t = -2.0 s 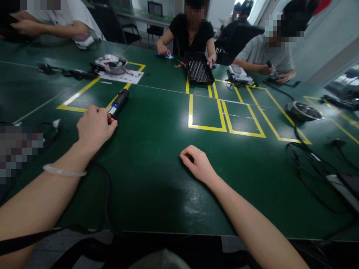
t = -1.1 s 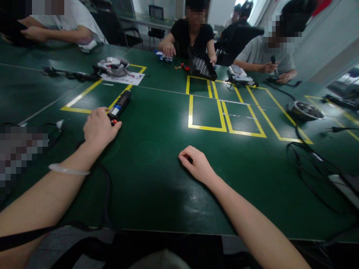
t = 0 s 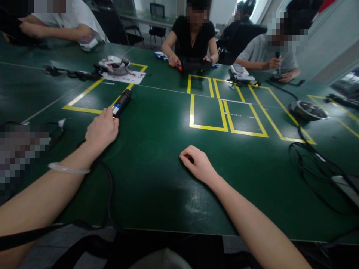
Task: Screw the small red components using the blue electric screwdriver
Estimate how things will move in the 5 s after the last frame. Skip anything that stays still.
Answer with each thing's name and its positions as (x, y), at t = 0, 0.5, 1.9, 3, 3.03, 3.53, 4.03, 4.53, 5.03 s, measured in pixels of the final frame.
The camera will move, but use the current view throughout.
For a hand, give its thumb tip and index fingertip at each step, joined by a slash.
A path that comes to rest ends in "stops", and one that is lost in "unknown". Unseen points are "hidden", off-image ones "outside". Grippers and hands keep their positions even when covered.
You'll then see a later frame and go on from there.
blue and black electric screwdriver: (121, 105) (121, 106) (123, 108) (123, 108) (123, 108) (123, 108) (125, 108) (157, 123) (174, 134)
small red component: hidden hidden (110, 116) (173, 161) (173, 161) (177, 158) (176, 158) (177, 155) (178, 154)
left hand: (120, 120)/(113, 111) (116, 118)/(111, 114) (116, 117)/(109, 116) (171, 166)/(176, 161) (171, 167)/(177, 160) (125, 120)/(111, 105) (126, 126)/(117, 118) (155, 143)/(149, 130) (168, 159)/(169, 138)
right hand: (182, 157)/(182, 161) (183, 157)/(182, 161) (182, 157)/(182, 161) (173, 165)/(174, 164) (173, 165)/(174, 165) (179, 159)/(176, 159) (179, 158)/(176, 158) (179, 157)/(177, 157) (181, 157)/(179, 156)

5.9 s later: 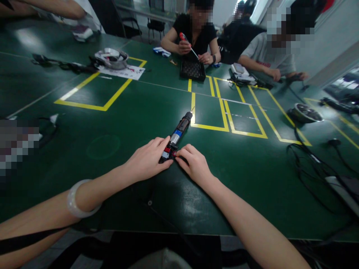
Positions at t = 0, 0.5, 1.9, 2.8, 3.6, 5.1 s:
blue and black electric screwdriver: (178, 134) (178, 133) (133, 106) (112, 100) stops
small red component: (174, 154) (172, 153) hidden (102, 114) (173, 152) (179, 157)
left hand: (171, 159)/(170, 139) (172, 158)/(171, 138) (135, 123)/(121, 113) (114, 115)/(98, 112) (171, 154)/(177, 148) (145, 123)/(141, 113)

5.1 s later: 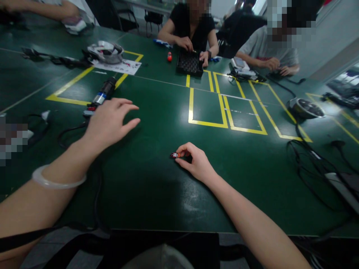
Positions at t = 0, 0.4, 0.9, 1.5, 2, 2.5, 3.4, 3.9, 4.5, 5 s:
blue and black electric screwdriver: (103, 96) (104, 93) (127, 105) (178, 134) (177, 132) (174, 133) (175, 132) (150, 113) (98, 96) (96, 96)
small red component: (176, 155) (177, 154) (178, 154) (179, 154) (172, 158) (171, 158) (169, 158) (144, 134) (118, 124) (95, 115)
left hand: (140, 119)/(136, 109) (109, 107)/(92, 105) (130, 121)/(117, 119) (173, 163)/(172, 135) (171, 167)/(171, 136) (173, 166)/(172, 136) (173, 159)/(176, 137) (151, 135)/(148, 116) (105, 113)/(91, 99) (106, 114)/(89, 106)
right hand: (178, 160)/(178, 155) (178, 159)/(178, 155) (178, 159)/(179, 155) (179, 159)/(181, 155) (173, 164)/(175, 160) (172, 162)/(170, 161) (181, 157)/(177, 157) (184, 155)/(180, 155) stops

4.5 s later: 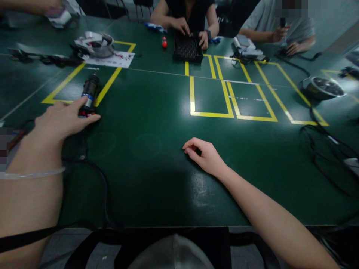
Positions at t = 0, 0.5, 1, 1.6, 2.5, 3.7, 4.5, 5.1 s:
blue and black electric screwdriver: (89, 94) (86, 94) (84, 95) (84, 95) (84, 95) (85, 95) (133, 108) (174, 129)
small red component: (116, 123) (91, 115) (82, 107) (171, 153) (174, 155) (181, 151) stops
left hand: (101, 112)/(85, 98) (102, 113)/(84, 106) (94, 106)/(82, 105) (172, 158)/(171, 153) (173, 158)/(174, 156) (102, 110)/(86, 99) (138, 126)/(130, 109) (175, 161)/(174, 133)
right hand: (188, 150)/(184, 151) (188, 151)/(184, 152) (188, 150)/(184, 152) (181, 158)/(180, 153) (180, 160)/(178, 155) (184, 154)/(184, 152) (185, 154)/(183, 151) (182, 157)/(182, 155)

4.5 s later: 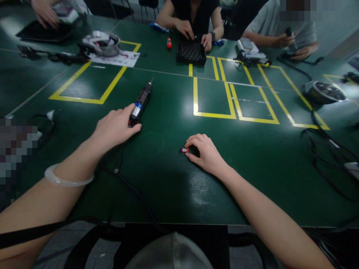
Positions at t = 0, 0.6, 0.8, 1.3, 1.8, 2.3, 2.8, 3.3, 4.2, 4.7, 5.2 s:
blue and black electric screwdriver: (139, 105) (179, 127) (179, 127) (178, 128) (180, 127) (156, 109) (112, 94) stops
small red component: (184, 150) (183, 151) (180, 151) (175, 151) (175, 151) (149, 130) (106, 111) (105, 107) (177, 153) (180, 151) (181, 151)
left hand: (143, 124)/(135, 107) (178, 159)/(178, 132) (177, 159)/(178, 132) (178, 158)/(178, 132) (179, 152)/(182, 132) (156, 132)/(154, 111) (115, 113)/(101, 98) (115, 112)/(103, 111) (177, 157)/(172, 155) (168, 140)/(167, 133) (119, 115)/(104, 101)
right hand: (188, 153)/(186, 150) (185, 155)/(185, 153) (183, 155)/(181, 153) (179, 154)/(178, 156) (182, 153)/(179, 153) (189, 149)/(186, 151) (189, 149)/(186, 152) (188, 149)/(186, 153) (183, 157)/(181, 154) (185, 155)/(184, 154) (186, 155)/(185, 154)

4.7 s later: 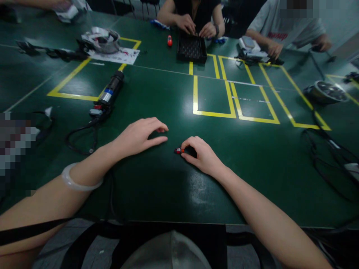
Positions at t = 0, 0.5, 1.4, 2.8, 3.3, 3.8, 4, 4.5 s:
blue and black electric screwdriver: (110, 91) (110, 91) (172, 124) (175, 129) (167, 118) (118, 94) (105, 91) (101, 90)
small red component: (179, 150) (180, 150) (179, 150) (174, 153) (163, 141) (114, 112) (100, 110) (99, 110)
left hand: (167, 139)/(166, 132) (117, 113)/(103, 98) (173, 153)/(174, 127) (178, 157)/(179, 132) (168, 144)/(167, 121) (124, 111)/(117, 96) (112, 108)/(99, 94) (112, 108)/(96, 104)
right hand: (184, 154)/(182, 153) (184, 154)/(183, 153) (183, 153)/(181, 153) (182, 155)/(174, 154) (187, 150)/(181, 148) (187, 150)/(182, 150) stops

